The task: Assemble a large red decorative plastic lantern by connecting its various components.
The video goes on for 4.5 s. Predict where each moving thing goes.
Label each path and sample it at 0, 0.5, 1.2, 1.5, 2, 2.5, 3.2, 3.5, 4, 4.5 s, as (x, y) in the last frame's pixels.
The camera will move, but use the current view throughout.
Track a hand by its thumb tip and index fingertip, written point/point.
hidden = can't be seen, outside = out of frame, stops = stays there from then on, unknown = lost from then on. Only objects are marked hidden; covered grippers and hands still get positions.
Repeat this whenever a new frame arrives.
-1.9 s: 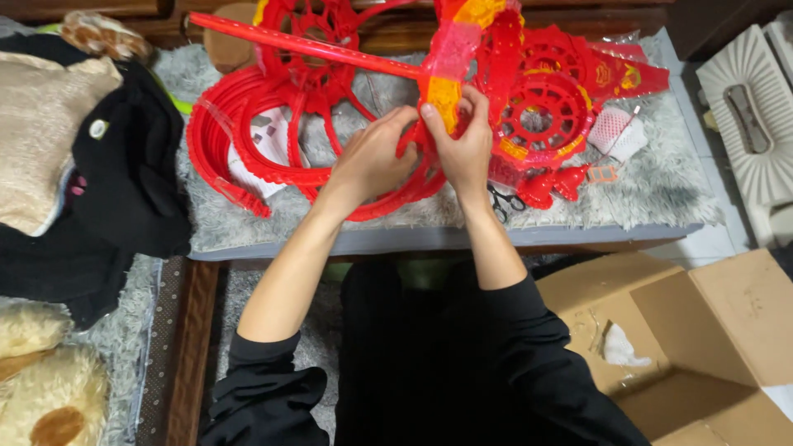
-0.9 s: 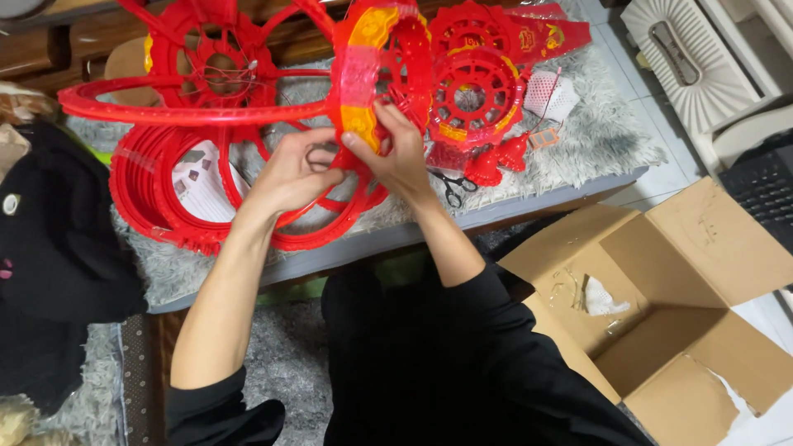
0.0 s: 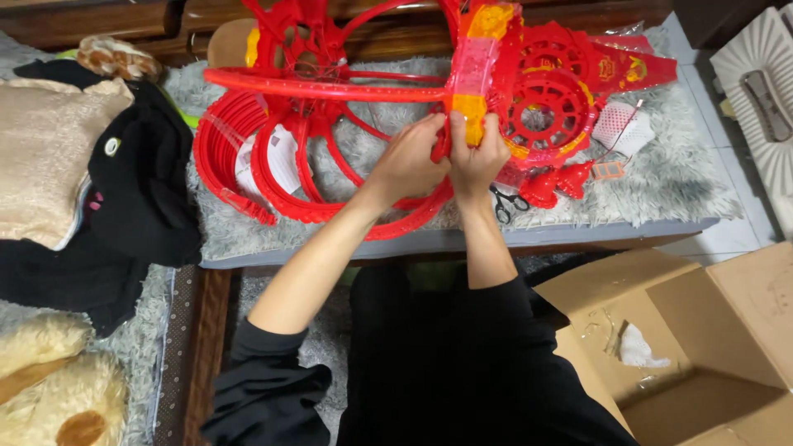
red plastic lantern frame: (372, 99) (371, 88) (383, 79) (411, 88) (423, 61) (441, 70) (430, 67) (443, 83) (458, 111) (428, 83)
left hand: (446, 161)/(449, 135) (444, 152)/(458, 121) (458, 142)/(461, 119) (529, 124)/(519, 111) (554, 121)/(492, 138) (433, 148)/(439, 144) (423, 106)/(419, 104) (424, 169)/(427, 159) (439, 211)/(438, 201) (400, 147)/(406, 113)
right hand: (451, 114)/(472, 126) (453, 99)/(468, 122) (469, 96)/(479, 124) (555, 92)/(549, 120) (542, 129)/(519, 132) (497, 166)/(504, 164) (435, 148)/(445, 96) (448, 188)/(448, 152) (452, 208)/(456, 193) (491, 137)/(542, 93)

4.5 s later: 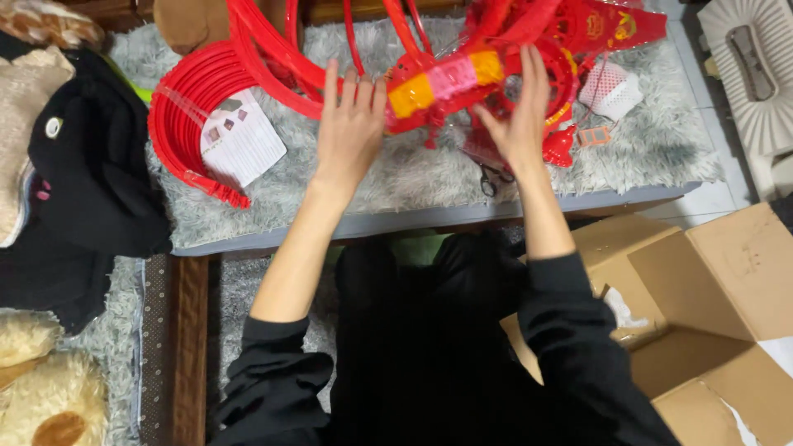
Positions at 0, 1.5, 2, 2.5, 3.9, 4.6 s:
red plastic lantern frame: (403, 43) (404, 88) (405, 94) (406, 87) (376, 29) (378, 87)
left hand: (375, 117)/(380, 78) (361, 133)/(319, 48) (349, 135)/(326, 65) (356, 128)/(327, 61) (376, 131)/(346, 112) (368, 177)/(336, 162)
right hand: (473, 103)/(527, 53) (350, 95)/(356, 88) (334, 108)/(350, 136) (339, 104)/(355, 131) (498, 60)/(477, 64) (463, 145)/(442, 164)

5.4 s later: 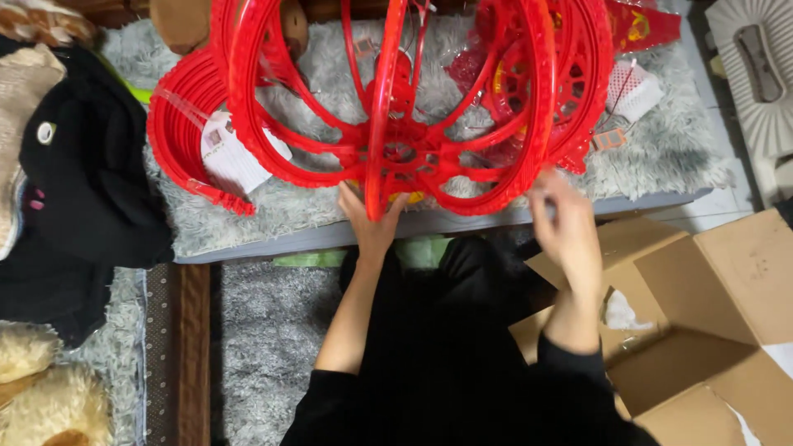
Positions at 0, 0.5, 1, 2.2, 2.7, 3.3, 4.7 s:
red plastic lantern frame: (403, 87) (395, 77) (379, 87) (399, 89) (423, 108) (388, 110) (405, 124)
red cylindrical lamp motor unit: (394, 84) (392, 82) (442, 90) (441, 61) (461, 96) hidden hidden
left hand: (406, 202)/(342, 184) (409, 200)/(353, 173) (401, 195)/(352, 173) (395, 200)/(365, 179) (388, 203)/(390, 198) (402, 144)/(401, 147) (395, 163)/(390, 172)
right hand: (517, 196)/(513, 184) (397, 100)/(398, 84) (448, 128)/(447, 115) (442, 108)/(444, 103) (460, 144)/(456, 144) (457, 128)/(462, 125) (470, 152)/(469, 149)

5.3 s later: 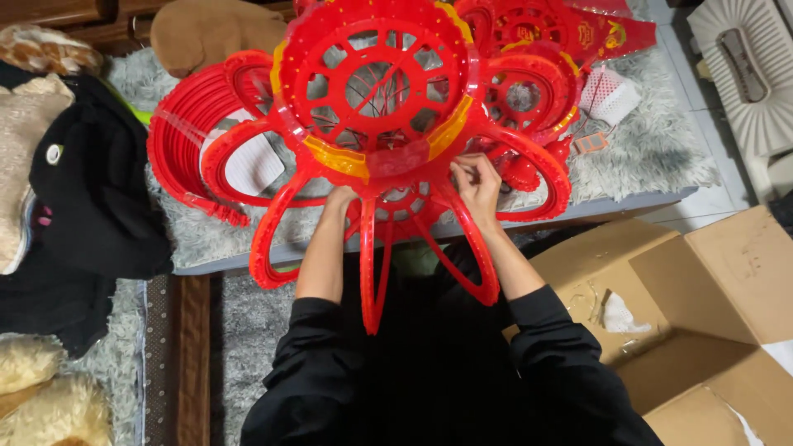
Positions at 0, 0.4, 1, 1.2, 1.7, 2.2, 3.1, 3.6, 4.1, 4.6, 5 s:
red plastic lantern frame: (382, 142) (377, 141) (380, 140) (384, 153) (382, 141) (375, 134) (369, 110) (378, 122) (380, 102) (378, 83) (377, 97)
red cylindrical lamp motor unit: hidden hidden hidden hidden (477, 169) (555, 227) (655, 143) (623, 145) stops
left hand: (372, 187)/(373, 189) (379, 184)/(378, 182) (395, 166)/(391, 160) (399, 164)/(395, 158) (407, 247)/(408, 195) (364, 278)/(363, 268) (326, 81)/(331, 58) (327, 74)/(340, 94) (408, 205)/(369, 180) (397, 165)/(389, 165) (410, 213)/(411, 203)
right hand: (453, 163)/(456, 160) (456, 155)/(457, 153) (452, 165)/(453, 163) (456, 172)/(458, 167) (471, 218)/(473, 215) (565, 279)/(554, 269) (651, 163)/(654, 161) (434, 211)/(443, 176) (442, 169)/(429, 206) (441, 129)/(432, 165) (437, 148)/(423, 186)

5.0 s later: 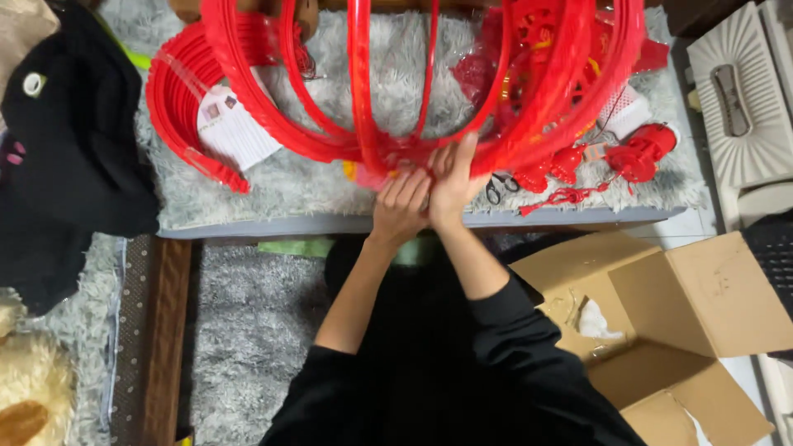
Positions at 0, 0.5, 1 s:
red plastic lantern frame: (415, 68) (399, 49) (402, 59)
left hand: (427, 194)/(429, 184) (421, 143)/(410, 137) (428, 138)/(418, 149)
right hand: (473, 129)/(452, 166) (445, 75)/(443, 124) (450, 79)/(459, 127)

